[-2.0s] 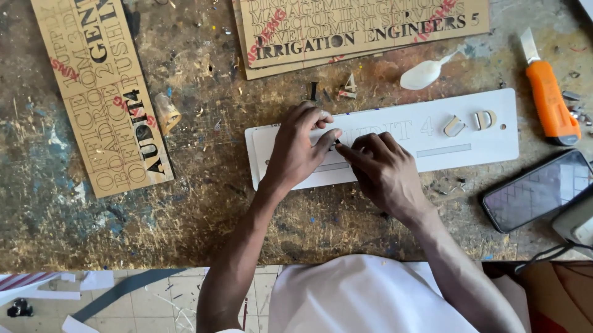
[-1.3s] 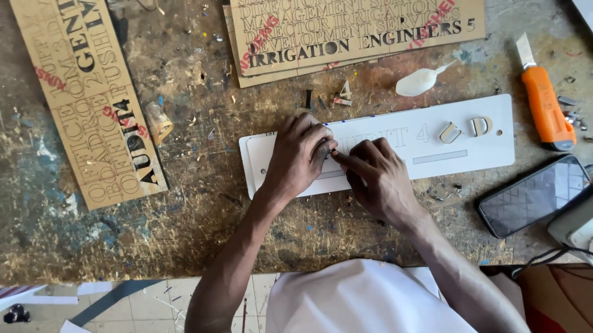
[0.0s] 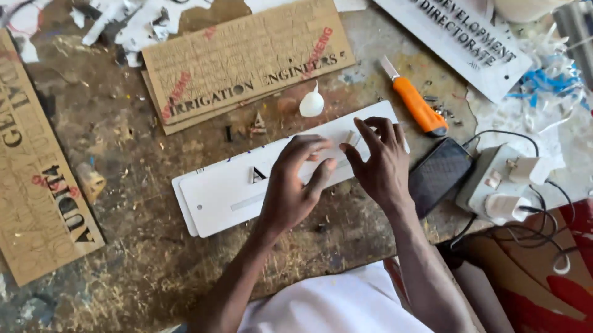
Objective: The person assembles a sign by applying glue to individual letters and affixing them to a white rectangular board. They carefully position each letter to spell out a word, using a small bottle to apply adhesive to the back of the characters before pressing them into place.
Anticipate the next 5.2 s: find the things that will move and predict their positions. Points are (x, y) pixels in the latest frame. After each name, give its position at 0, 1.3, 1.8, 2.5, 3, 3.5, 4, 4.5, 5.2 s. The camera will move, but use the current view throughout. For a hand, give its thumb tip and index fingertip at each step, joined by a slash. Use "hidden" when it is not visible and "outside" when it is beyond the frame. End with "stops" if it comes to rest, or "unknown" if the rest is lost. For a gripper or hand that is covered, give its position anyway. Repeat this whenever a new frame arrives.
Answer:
cut-out letter U: (353, 140) (301, 158) (303, 155) (302, 161) (281, 164) (256, 157) stops
small white glue bottle: (311, 104) (311, 104) (311, 104) (311, 104) (311, 104) (328, 109) (332, 146) (322, 149) (323, 150)
left hand: (335, 160)/(334, 143) (304, 171)/(300, 145) (303, 163)/(301, 139) (297, 170)/(296, 151) (280, 174)/(273, 156) (257, 168)/(249, 152) (252, 170)/(248, 154) (250, 168)/(247, 152) (252, 173)/(249, 156)
right hand: (342, 145)/(358, 122) (309, 156)/(312, 149) (309, 153)/(308, 148) (307, 165)/(307, 148) (318, 132)/(329, 119) (316, 120)/(323, 86) (328, 149)/(331, 140) (312, 153)/(319, 144) (312, 154)/(318, 145)

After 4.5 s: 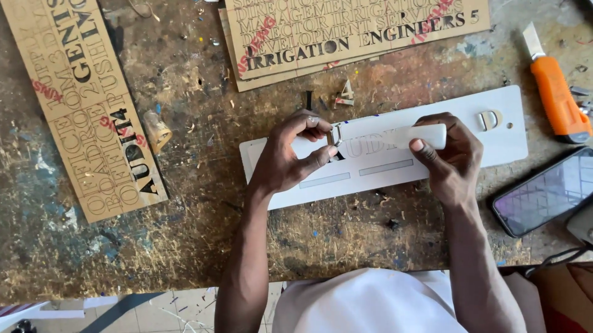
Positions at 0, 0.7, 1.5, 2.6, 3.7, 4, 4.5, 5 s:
cut-out letter U: (335, 135) (335, 139) (336, 139) (338, 137) (338, 137) (338, 137) (339, 138) (355, 152)
small white glue bottle: (422, 138) (422, 140) (423, 143) (433, 142) (437, 136) (437, 135) (451, 132) (433, 76)
left hand: (333, 149)/(330, 128) (334, 154)/(332, 132) (335, 154)/(334, 133) (337, 150)/(335, 131) (337, 151)/(335, 131) (337, 151)/(335, 130) (337, 149)/(336, 134) (354, 163)/(351, 140)
right hand: (409, 142)/(417, 130) (408, 142)/(415, 132) (413, 145)/(416, 135) (421, 147)/(425, 137) (427, 137)/(433, 128) (428, 136)/(435, 127) (444, 135)/(445, 123) (424, 88)/(436, 62)

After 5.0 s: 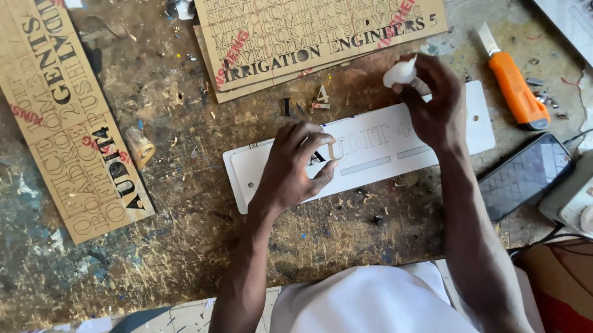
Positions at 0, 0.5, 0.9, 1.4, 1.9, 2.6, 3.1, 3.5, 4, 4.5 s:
left hand: (335, 162)/(330, 140) (335, 159)/(333, 141) (337, 159)/(336, 135) (336, 160)/(335, 129) (314, 154)/(328, 128) (312, 151)/(328, 126) stops
right hand: (393, 86)/(402, 61) (385, 125)/(386, 116) (350, 155)/(345, 138) (344, 154)/(335, 142) (348, 157)/(338, 156) (346, 156)/(337, 157) stops

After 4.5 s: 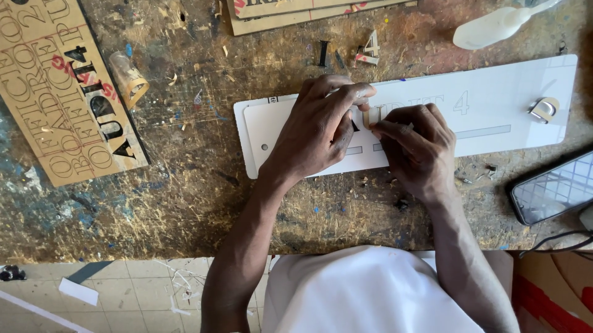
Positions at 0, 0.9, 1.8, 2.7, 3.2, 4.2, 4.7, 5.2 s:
left hand: (344, 113)/(372, 92) (346, 113)/(374, 92) (346, 114)/(373, 94) (367, 120)/(375, 95) (368, 125)/(370, 97) (361, 126)/(375, 112) (365, 131)/(370, 115) (362, 128)/(365, 117)
right hand: (384, 125)/(373, 129) (383, 124)/(372, 128) (382, 126)/(373, 128) (389, 125)/(386, 121) (386, 126)/(384, 120) (387, 127)/(380, 122) stops

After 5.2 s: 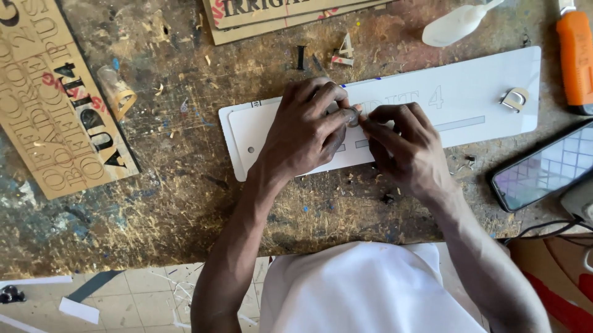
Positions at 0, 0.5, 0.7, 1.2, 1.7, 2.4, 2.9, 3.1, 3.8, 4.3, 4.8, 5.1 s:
cut-out letter D: (514, 99) (514, 99) (514, 99) (514, 99) (514, 99) (514, 99) (514, 99) (514, 99) (514, 99) (514, 99) (508, 100) (477, 105)
left hand: (345, 126)/(347, 115) (343, 120)/(346, 119) (345, 119)/(347, 120) (343, 120)/(348, 121) (338, 125)/(354, 114) (345, 143)/(346, 123) (339, 138)/(345, 125) (339, 137)/(344, 124) (342, 136)/(346, 124) (332, 69)/(335, 46) (440, 128)/(452, 107) (469, 131)/(488, 107)
right hand: (369, 130)/(359, 119) (372, 132)/(359, 128) (373, 132)/(360, 128) (377, 133)/(362, 128) (373, 135)/(358, 128) (375, 131)/(359, 121) (375, 132)/(360, 124) (378, 132)/(362, 124) (376, 130)/(364, 120) (467, 85)/(468, 71) (512, 108)/(526, 80) (470, 108)/(491, 91)

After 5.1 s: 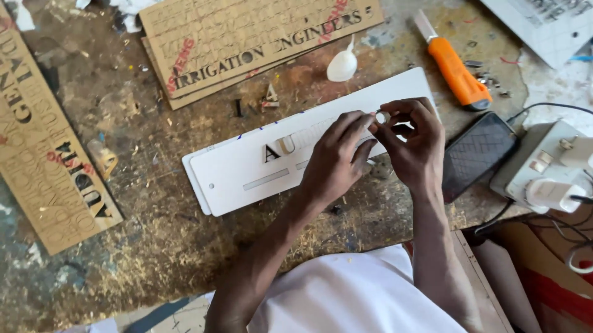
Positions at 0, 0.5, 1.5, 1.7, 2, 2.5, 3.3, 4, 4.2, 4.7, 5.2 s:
cut-out letter D: (382, 118) (327, 131) (286, 139) (269, 132) (253, 131) (264, 130) (271, 128) stops
small white glue bottle: (342, 66) (342, 66) (362, 76) (382, 112) (376, 117) (368, 122) (366, 122) (365, 120) (366, 119) (375, 119) (376, 120)
left hand: (373, 140)/(376, 119) (320, 148)/(330, 134) (286, 152)/(276, 138) (271, 145)/(259, 130) (255, 141)/(246, 126) (262, 139)/(252, 128) (268, 139)/(259, 129) stops
right hand: (372, 122)/(383, 107) (346, 125)/(349, 122) (345, 88)/(366, 32) (364, 123)/(381, 107) (367, 118)/(370, 112) (356, 125)/(364, 119) (351, 124)/(361, 118) (348, 124)/(359, 116) (349, 124)/(361, 116) (359, 121)/(369, 114) (360, 120)/(371, 115)

